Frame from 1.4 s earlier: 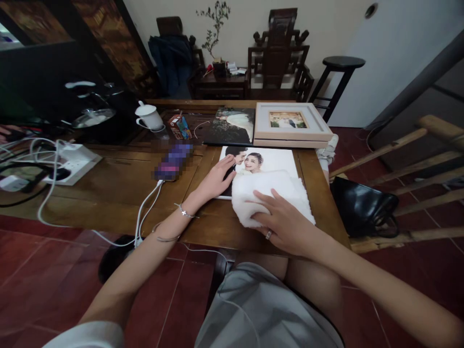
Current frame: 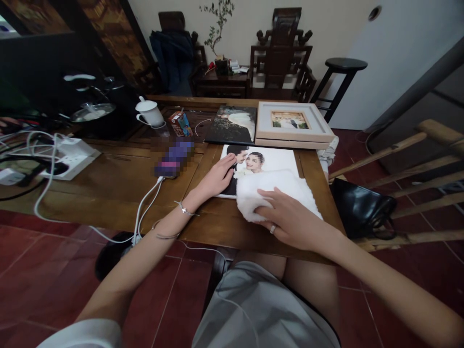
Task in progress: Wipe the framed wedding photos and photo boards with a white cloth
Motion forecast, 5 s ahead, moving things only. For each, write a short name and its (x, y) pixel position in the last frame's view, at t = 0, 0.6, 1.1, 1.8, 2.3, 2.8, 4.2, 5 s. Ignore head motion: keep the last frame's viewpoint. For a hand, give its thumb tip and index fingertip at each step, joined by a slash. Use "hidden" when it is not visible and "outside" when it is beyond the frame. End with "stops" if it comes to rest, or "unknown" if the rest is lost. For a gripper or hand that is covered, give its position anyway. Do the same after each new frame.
white folded cloth: (276, 195) (255, 159) (255, 189) (262, 153) (256, 151) (288, 168) (287, 181) (281, 157)
left hand: (232, 169)/(240, 159) (231, 160)/(236, 146) (228, 158)/(236, 149) (241, 172)/(244, 160) stops
right hand: (265, 221)/(253, 219) (241, 174)/(236, 174) (256, 215)/(242, 217) (247, 145)/(243, 149) (245, 142)/(242, 149) (277, 172)/(277, 180) (275, 198)/(271, 203) (271, 153)/(270, 162)

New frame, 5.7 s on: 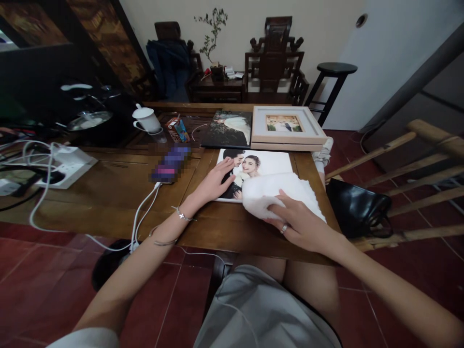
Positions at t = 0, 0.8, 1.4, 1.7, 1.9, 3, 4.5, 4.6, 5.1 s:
white folded cloth: (280, 196) (267, 160) (265, 192) (262, 159) (260, 157) (257, 166) (264, 154) (280, 154) (290, 200)
left hand: (237, 175)/(240, 164) (229, 172)/(232, 160) (229, 172)/(233, 160) (229, 173)/(234, 160) (229, 173)/(234, 161) (228, 164)/(230, 154) (236, 173)/(239, 163) (236, 173)/(238, 163) (234, 174)/(236, 160)
right hand: (270, 216)/(260, 217) (248, 170)/(246, 169) (252, 209)/(247, 208) (253, 175)/(240, 167) (257, 173)/(236, 166) (251, 183)/(233, 179) (259, 162)/(244, 160) (278, 165)/(262, 161) (302, 229)/(277, 225)

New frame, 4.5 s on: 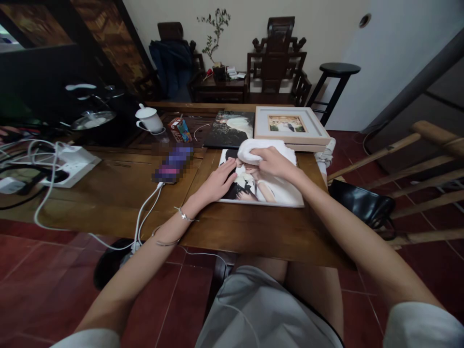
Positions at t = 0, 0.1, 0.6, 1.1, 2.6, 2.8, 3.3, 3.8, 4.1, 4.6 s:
white folded cloth: (267, 155) (283, 155) (293, 201) (287, 163) (283, 156) (284, 164) (287, 200) (276, 158) (276, 155) (284, 200)
right hand: (262, 163)/(247, 161) (281, 166)/(265, 161) (305, 230)/(280, 226) (292, 181)/(274, 176) (283, 170)/(265, 163) (285, 182)/(266, 175) (296, 230)/(270, 227) (277, 168)/(261, 166) (277, 166)/(261, 164) (289, 227)/(262, 219)

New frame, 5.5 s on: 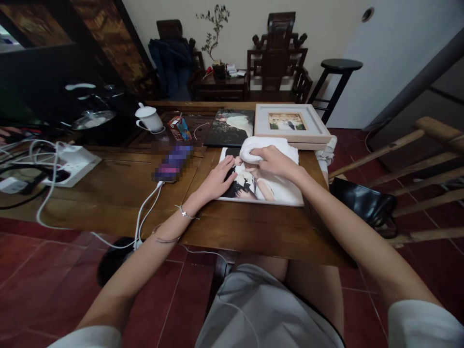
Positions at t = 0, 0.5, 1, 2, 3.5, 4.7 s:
white folded cloth: (269, 153) (270, 187) (266, 171) (268, 191) (242, 149) (298, 190)
right hand: (262, 164)/(251, 164) (269, 210)/(248, 206) (265, 190)/(248, 191) (272, 213)/(249, 212) (235, 156)/(223, 157) (309, 214)/(285, 212)

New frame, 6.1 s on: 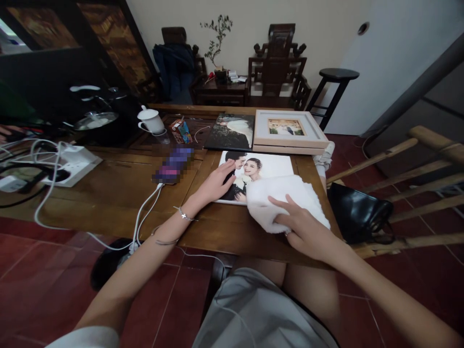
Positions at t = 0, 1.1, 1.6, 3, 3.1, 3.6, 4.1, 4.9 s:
white folded cloth: (286, 202) (274, 177) (270, 190) (267, 174) (266, 168) (253, 195) (274, 164) (267, 156)
left hand: (236, 176)/(241, 165) (237, 176)/(240, 165) (232, 174)/(238, 165) (230, 173)/(239, 164) (231, 170)/(239, 162) (227, 162)/(234, 154) (234, 173)/(239, 164) (234, 175)/(238, 165)
right hand: (293, 232)/(268, 227) (273, 198)/(254, 193) (272, 213)/(252, 210) (265, 190)/(249, 188) (259, 182)/(244, 178) (266, 217)/(244, 221) (266, 176)/(254, 173) (258, 162)/(249, 164)

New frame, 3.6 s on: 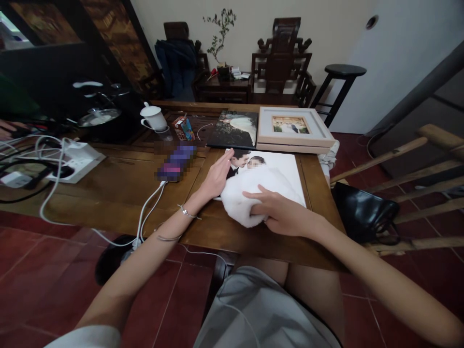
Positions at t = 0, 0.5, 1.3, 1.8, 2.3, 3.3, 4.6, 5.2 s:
white folded cloth: (257, 194) (278, 162) (272, 154) (298, 190) (292, 178) (293, 203) (293, 198) (255, 179)
left hand: (230, 160)/(237, 152) (238, 172)/(242, 162) (237, 173)/(242, 163) (237, 173)/(241, 163) (237, 173)/(241, 163) (237, 173)/(241, 163) (235, 172)/(241, 162) (227, 157)/(234, 150)
right hand: (270, 216)/(248, 220) (270, 175)/(257, 172) (263, 161)/(253, 162) (302, 214)/(281, 207) (298, 198)/(280, 196) (298, 231)/(274, 224) (307, 225)/(283, 224) (258, 201)/(238, 204)

